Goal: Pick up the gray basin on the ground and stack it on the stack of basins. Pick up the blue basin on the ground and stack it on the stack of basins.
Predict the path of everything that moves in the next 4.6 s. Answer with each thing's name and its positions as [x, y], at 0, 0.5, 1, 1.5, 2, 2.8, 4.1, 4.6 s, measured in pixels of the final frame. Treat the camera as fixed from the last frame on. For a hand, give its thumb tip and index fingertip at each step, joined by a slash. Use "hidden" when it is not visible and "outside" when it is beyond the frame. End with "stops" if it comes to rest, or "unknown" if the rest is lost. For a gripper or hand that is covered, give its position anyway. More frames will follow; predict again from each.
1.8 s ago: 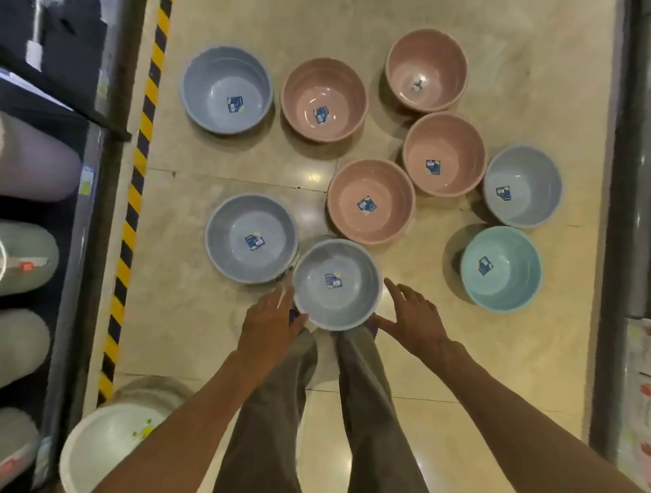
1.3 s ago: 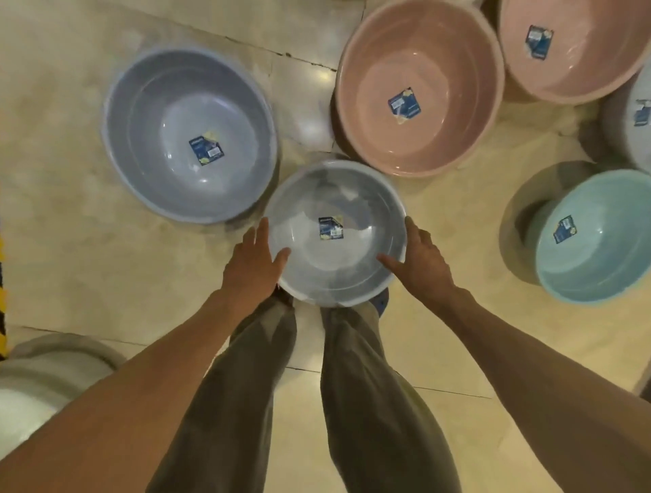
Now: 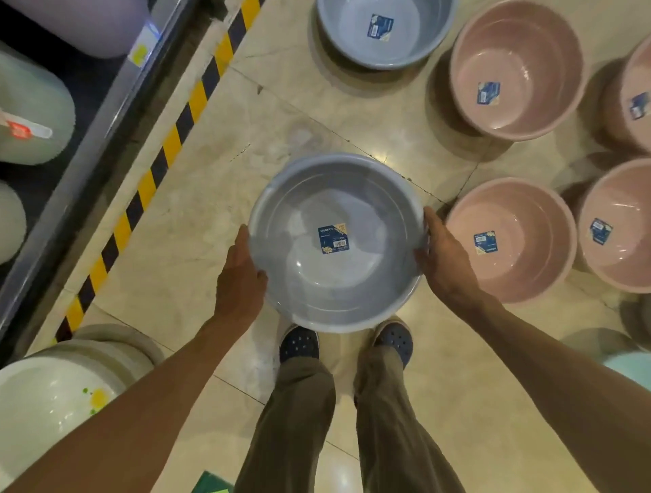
gray plastic basin: [337, 246] [325, 222] stops
teal-blue plastic basin: [633, 367] [633, 367] [633, 367] [633, 367] [633, 367] [633, 367] outside outside
left hand: [264, 265]/[243, 223] [266, 245]/[252, 215] [304, 245]/[300, 205] [487, 283]/[485, 224] outside outside outside [640, 334]/outside
right hand: [417, 247]/[422, 209] [387, 219]/[393, 193] [397, 243]/[411, 204] [519, 312]/[556, 252] outside outside outside outside

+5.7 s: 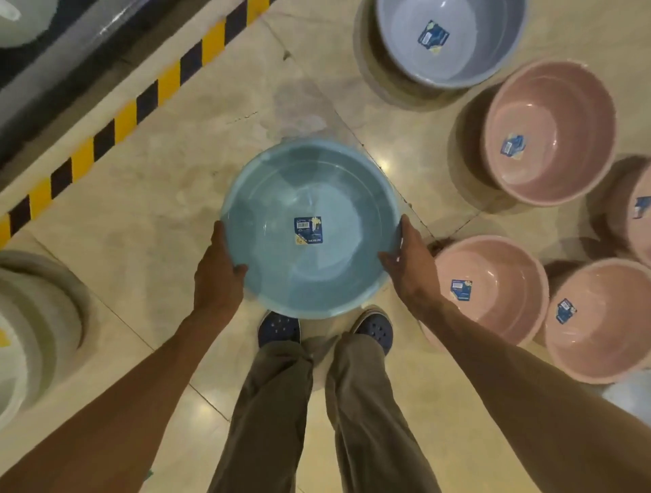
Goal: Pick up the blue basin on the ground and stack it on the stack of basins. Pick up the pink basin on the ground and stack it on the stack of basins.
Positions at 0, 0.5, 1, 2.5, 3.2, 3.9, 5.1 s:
teal-blue plastic basin: [311, 229] [311, 218] [298, 212] [298, 212] [298, 212] hidden hidden
pink plastic basin: [488, 291] [488, 291] [488, 291] [480, 295] [423, 241] [316, 226] [310, 217]
left hand: [245, 265]/[218, 221] [255, 257]/[233, 218] [322, 253]/[318, 212] [427, 287]/[453, 248] [341, 267]/[329, 210] [254, 267]/[236, 223] [576, 346]/[575, 264]
right hand: [381, 251]/[394, 218] [372, 247]/[386, 217] [398, 276]/[420, 237] [487, 356]/[517, 341] [498, 300]/[517, 262] [372, 251]/[395, 221] [606, 380]/outside

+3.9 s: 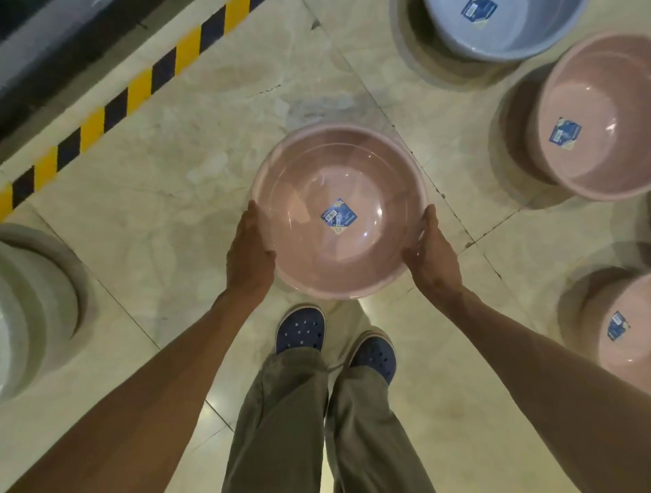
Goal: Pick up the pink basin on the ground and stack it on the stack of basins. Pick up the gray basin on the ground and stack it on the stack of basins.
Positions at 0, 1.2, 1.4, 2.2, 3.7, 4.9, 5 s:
pink plastic basin: [339, 210] [327, 200] stops
left hand: [267, 253]/[250, 201] outside outside outside outside outside outside
right hand: [403, 239]/[431, 208] outside outside outside outside outside outside

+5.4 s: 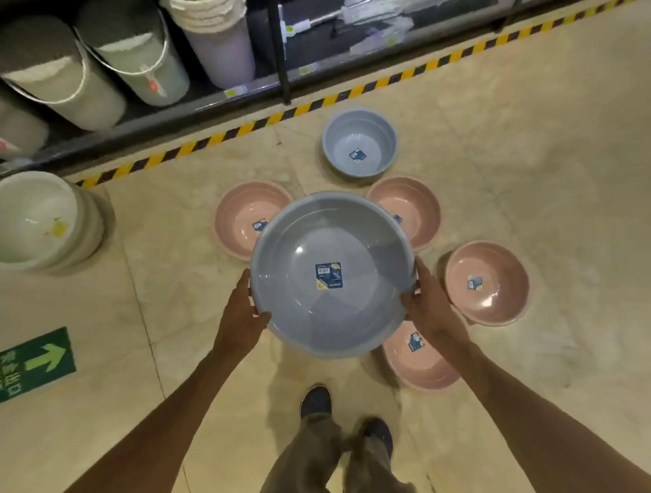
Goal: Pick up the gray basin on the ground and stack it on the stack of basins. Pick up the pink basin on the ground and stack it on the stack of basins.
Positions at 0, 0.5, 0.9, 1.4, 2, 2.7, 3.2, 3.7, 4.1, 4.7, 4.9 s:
gray plastic basin: [333, 274] [259, 212] [254, 203] [261, 218] stops
pink plastic basin: [422, 351] [422, 351] [422, 351] [422, 351] [422, 351] [422, 351] [422, 351] [422, 351] [426, 345] [444, 324] [449, 301]
left hand: [275, 312]/[259, 267] [220, 255]/[193, 212] [216, 231]/[195, 214] [225, 243]/[214, 228] [242, 225]/[235, 206] [326, 220]/[329, 203] [419, 290]/[423, 272] [429, 323]/[435, 305] [405, 317]/[428, 300] [418, 293]/[439, 271] [419, 274]/[436, 245]
right hand: [404, 291]/[402, 259] [312, 197]/[321, 176] [294, 188]/[295, 172] [297, 207]/[300, 194] [296, 219]/[299, 198] [351, 237]/[369, 215] [430, 324]/[461, 311] [448, 373]/[477, 380] [432, 382]/[460, 388] [466, 369]/[494, 367] [474, 347]/[505, 338]

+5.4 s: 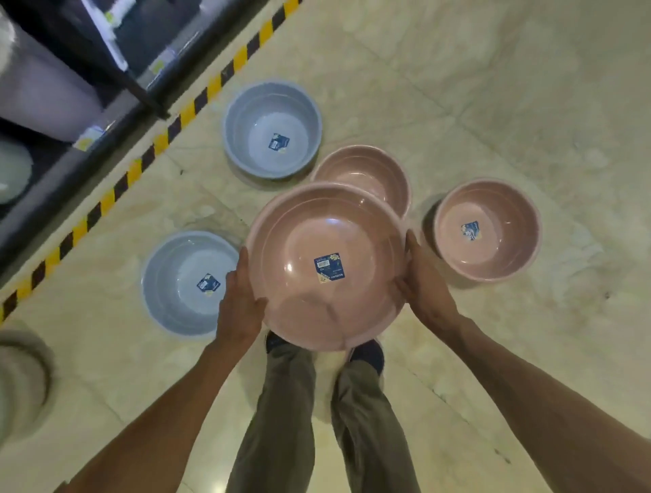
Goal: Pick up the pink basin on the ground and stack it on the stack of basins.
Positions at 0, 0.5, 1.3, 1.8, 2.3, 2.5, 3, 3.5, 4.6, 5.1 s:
pink plastic basin: [328, 266] [191, 288] [193, 284] [198, 279] stops
left hand: [269, 294]/[245, 246] [128, 344]/[87, 313] [153, 329]/[127, 310] [164, 319]/[137, 304] [167, 286]/[151, 267] [176, 277]/[161, 254] [248, 271]/[243, 238] [397, 279]/[387, 249] [492, 223]/[487, 202] [453, 230]/[452, 196]
right hand: [387, 268]/[402, 232] [236, 265]/[235, 225] [226, 258]/[213, 232] [231, 259]/[219, 229] [217, 269]/[208, 237] [223, 267]/[214, 232] [297, 270]/[305, 221] [434, 299]/[458, 252] [541, 258]/[570, 240] [517, 266]/[538, 250]

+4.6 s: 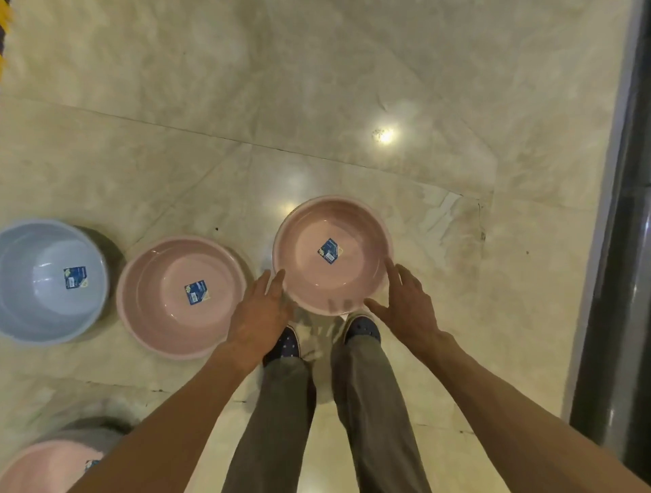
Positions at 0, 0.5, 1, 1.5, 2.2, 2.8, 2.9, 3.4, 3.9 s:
pink plastic basin: [332, 255] [332, 252] [323, 250] [198, 273] outside outside outside outside outside
left hand: [292, 300]/[280, 270] [294, 279]/[272, 246] [268, 289]/[243, 243] [141, 356]/[70, 314] outside outside outside outside outside
right hand: [364, 302]/[386, 259] [378, 273]/[390, 243] [380, 264]/[383, 237] [249, 264]/[249, 225] outside outside outside [62, 456]/[23, 450] [55, 473]/[16, 459]

